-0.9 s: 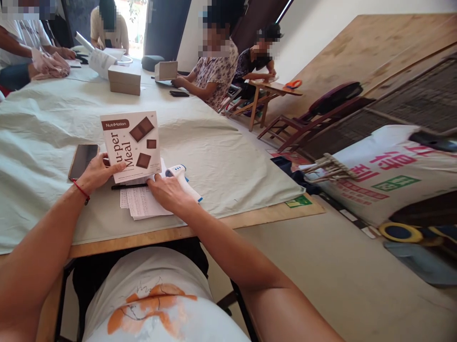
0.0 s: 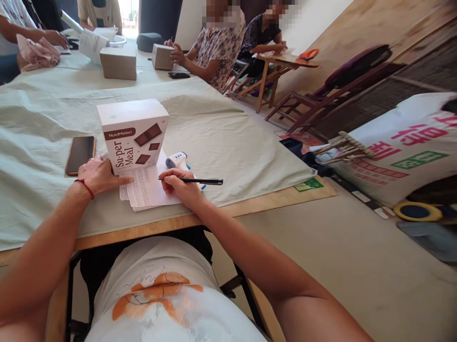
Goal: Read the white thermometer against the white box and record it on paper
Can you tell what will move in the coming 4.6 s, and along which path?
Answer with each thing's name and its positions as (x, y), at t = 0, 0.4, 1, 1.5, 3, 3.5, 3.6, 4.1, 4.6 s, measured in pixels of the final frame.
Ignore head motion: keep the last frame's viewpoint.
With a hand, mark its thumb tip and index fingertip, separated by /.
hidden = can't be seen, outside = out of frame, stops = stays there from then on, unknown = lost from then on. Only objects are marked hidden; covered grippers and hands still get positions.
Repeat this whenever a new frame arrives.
black pen: (193, 181) (188, 182) (177, 167) (175, 173) stops
left hand: (135, 182)/(116, 169) (146, 193)/(130, 186) (169, 244)/(184, 206) (169, 238)/(184, 207) stops
right hand: (164, 180)/(160, 180) (163, 185)/(159, 181) (155, 173)/(154, 173) (155, 180)/(156, 181) stops

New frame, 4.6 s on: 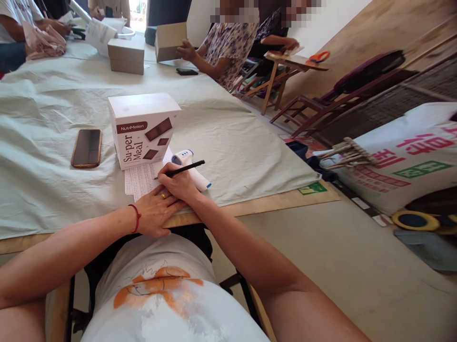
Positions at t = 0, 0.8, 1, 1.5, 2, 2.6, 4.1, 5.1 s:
white Super Meal box: (144, 131) (144, 131) (144, 131) (144, 131) (144, 131) (144, 131) hidden (142, 119)
white infrared thermometer: (191, 169) (191, 169) (191, 169) (191, 169) (191, 169) (191, 169) (172, 156) (166, 157)
black pen: (180, 169) (181, 169) (182, 168) (181, 169) (177, 180) (178, 179) (182, 196) (182, 196)
right hand: (160, 176)/(163, 177) (162, 176)/(164, 178) (163, 174)/(165, 177) (162, 176)/(164, 177) (173, 166)/(160, 166) (180, 164)/(168, 164) (163, 163)/(164, 165) (159, 165)/(161, 171)

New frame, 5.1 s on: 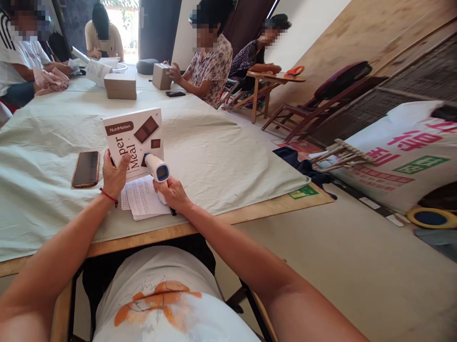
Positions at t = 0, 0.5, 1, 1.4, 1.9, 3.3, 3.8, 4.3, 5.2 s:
white infrared thermometer: (159, 174) (159, 174) (163, 171) (168, 167) (180, 171) (178, 175) stops
black pen: (173, 211) (173, 211) (173, 211) (173, 211) (173, 199) (176, 201) (174, 177) (180, 185) (171, 189)
left hand: (131, 153)/(121, 151) (132, 154)/(117, 148) (125, 159)/(104, 143) (167, 212)/(171, 203) (171, 229)/(175, 211) (162, 214)/(172, 203) (151, 215)/(148, 191) (171, 252)/(180, 214) (169, 247)/(180, 216)
right hand: (153, 182)/(156, 186) (153, 181)/(157, 186) (157, 178)/(157, 182) (162, 173)/(164, 178) (171, 177)/(175, 187) (187, 195)/(180, 199) (158, 170)/(155, 172) (160, 188)/(160, 187) (155, 194)/(156, 196)

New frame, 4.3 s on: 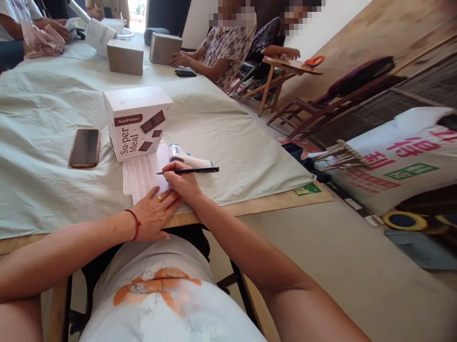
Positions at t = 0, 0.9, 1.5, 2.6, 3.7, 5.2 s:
black pen: (189, 171) (178, 175) (179, 174) (180, 174) (181, 174) (175, 181)
left hand: (170, 238)/(182, 201) (167, 234)/(181, 204) (166, 234)/(181, 203) (166, 235)/(181, 203) (166, 235)/(181, 203) (129, 153)/(113, 127)
right hand: (163, 173)/(163, 173) (158, 180)/(158, 182) (158, 179)/(160, 182) (160, 179)/(161, 182) (161, 179)/(163, 182) (163, 185)/(159, 180)

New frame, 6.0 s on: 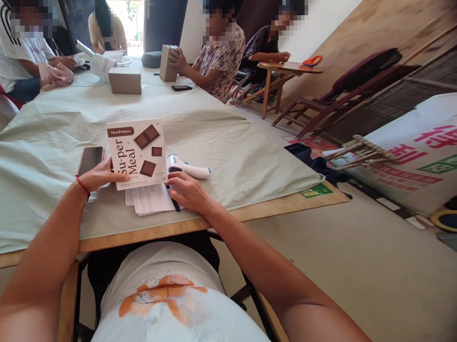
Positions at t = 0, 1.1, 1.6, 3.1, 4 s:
white Super Meal box: (137, 154) (136, 157) (136, 157) (138, 156) (128, 143)
white infrared thermometer: (188, 169) (155, 159) (153, 161) (184, 171) (191, 175)
left hand: (132, 180)/(134, 162) (132, 183)/(135, 165) (131, 183)/(136, 163) (131, 183)/(136, 160) (129, 169)/(116, 148)
right hand: (170, 189)/(163, 187) (145, 162)/(149, 167) (143, 163)/(150, 173) (183, 182)/(185, 174) (170, 188)/(160, 186)

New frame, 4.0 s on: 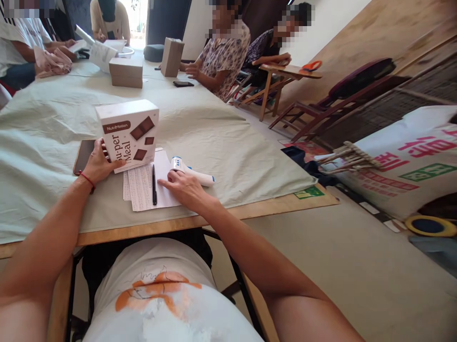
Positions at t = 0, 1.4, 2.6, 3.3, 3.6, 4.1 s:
white Super Meal box: (128, 136) (137, 131) stops
black pen: (154, 185) (208, 179) (182, 169) (179, 178) stops
left hand: (127, 163)/(114, 141) (179, 241)/(188, 211) (170, 217)/(182, 202) (157, 225)/(162, 199) stops
right hand: (169, 184)/(158, 181) (183, 176)/(181, 175) (158, 172)/(161, 175) (157, 183)/(158, 185) stops

